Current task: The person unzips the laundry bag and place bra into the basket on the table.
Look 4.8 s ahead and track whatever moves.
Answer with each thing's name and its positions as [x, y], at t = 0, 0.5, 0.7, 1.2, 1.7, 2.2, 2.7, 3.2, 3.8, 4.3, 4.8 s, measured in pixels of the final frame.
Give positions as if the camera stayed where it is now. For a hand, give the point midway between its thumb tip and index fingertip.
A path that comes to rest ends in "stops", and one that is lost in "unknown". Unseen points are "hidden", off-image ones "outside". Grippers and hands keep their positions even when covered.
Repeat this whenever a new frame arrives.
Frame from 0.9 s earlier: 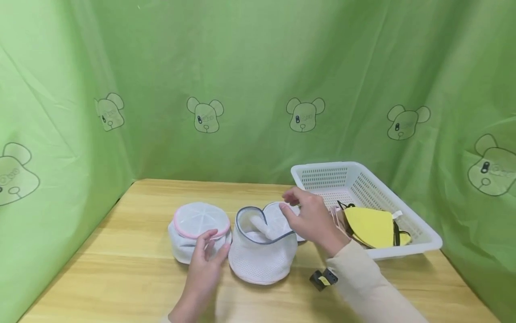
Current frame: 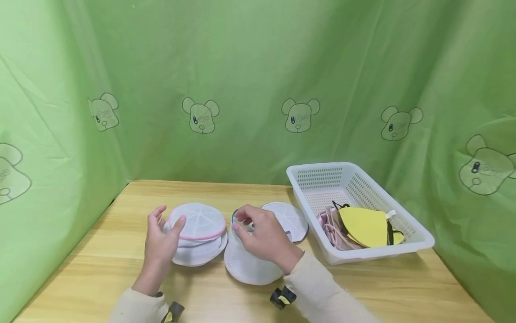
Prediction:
white mesh laundry bag with pink zipper: [198, 234] [196, 234] [197, 234] [199, 234] [199, 235] [200, 236] [200, 237] [202, 240] [201, 243] [199, 245] [197, 242]
white mesh laundry bag with blue zipper: [263, 244] [263, 244] [263, 244] [263, 244] [263, 244] [265, 235] [267, 227] stops
left hand: [188, 210] [186, 212] [189, 214] [191, 219] [188, 230] [187, 237] [186, 240] [194, 245] [193, 239] [192, 231] [195, 228]
right hand: [248, 221] [232, 241] [228, 255] [230, 269] [235, 265] [240, 258] [245, 244] [234, 247] [233, 249] [234, 243] [231, 240]

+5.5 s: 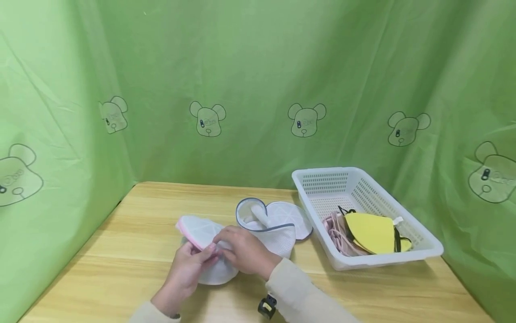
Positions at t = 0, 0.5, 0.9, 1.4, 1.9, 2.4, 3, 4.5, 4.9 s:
white mesh laundry bag with pink zipper: [206, 249] [206, 250] [208, 253] [208, 255] [196, 241] [202, 245] [206, 245] stops
left hand: [226, 240] [226, 240] [216, 232] [196, 228] [196, 231] [221, 240] [203, 235] [223, 235] [223, 235]
right hand: [229, 245] [230, 246] [239, 249] [245, 243] [238, 238] [228, 244] [239, 238] [225, 239] [225, 240]

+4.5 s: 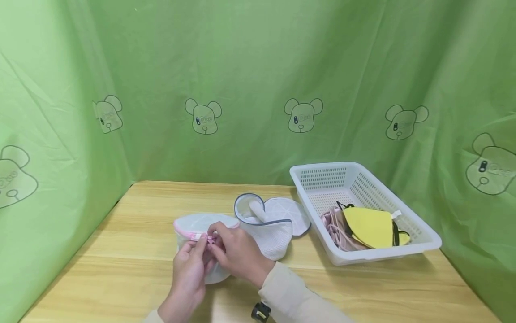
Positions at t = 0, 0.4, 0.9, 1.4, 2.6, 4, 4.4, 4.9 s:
left hand: [221, 233] [221, 233] [221, 236] [221, 237] [213, 239] [202, 241] [201, 242] [198, 242]
right hand: [222, 237] [223, 238] [224, 240] [227, 243] [234, 246] [245, 241] stops

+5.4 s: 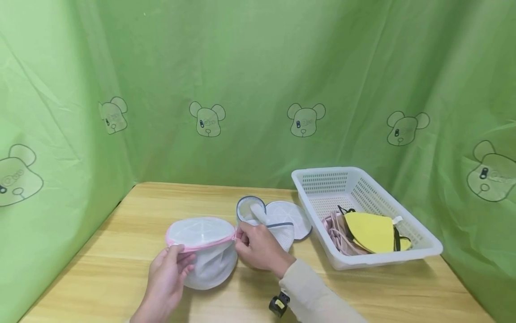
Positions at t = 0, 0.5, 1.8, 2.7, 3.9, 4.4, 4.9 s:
left hand: [198, 244] [196, 244] [191, 242] [186, 238] [219, 246] [233, 245] [234, 245]
right hand: [252, 240] [254, 239] [261, 236] [260, 236] [253, 240] [246, 244] [245, 246]

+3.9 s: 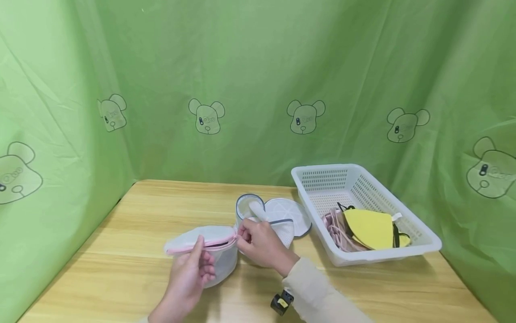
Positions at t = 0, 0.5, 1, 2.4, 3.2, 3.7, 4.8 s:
left hand: [219, 243] [233, 242] [234, 242] [230, 246] [227, 247] [225, 246] [220, 242]
right hand: [252, 237] [246, 241] [245, 244] [244, 243] [249, 242] [252, 240] [257, 236]

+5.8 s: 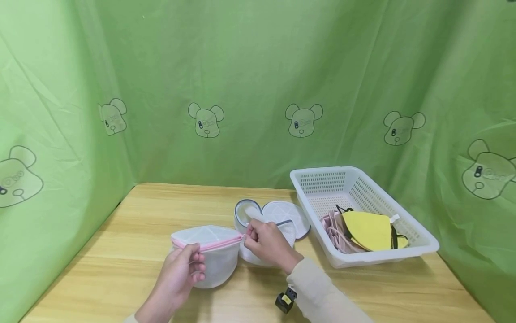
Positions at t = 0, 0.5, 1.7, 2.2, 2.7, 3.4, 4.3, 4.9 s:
left hand: [213, 247] [211, 249] [207, 246] [217, 251] [245, 272] [247, 255] [242, 252] [240, 253]
right hand: [261, 236] [264, 235] [265, 237] [264, 238] [263, 238] [258, 244] [254, 251] [256, 251]

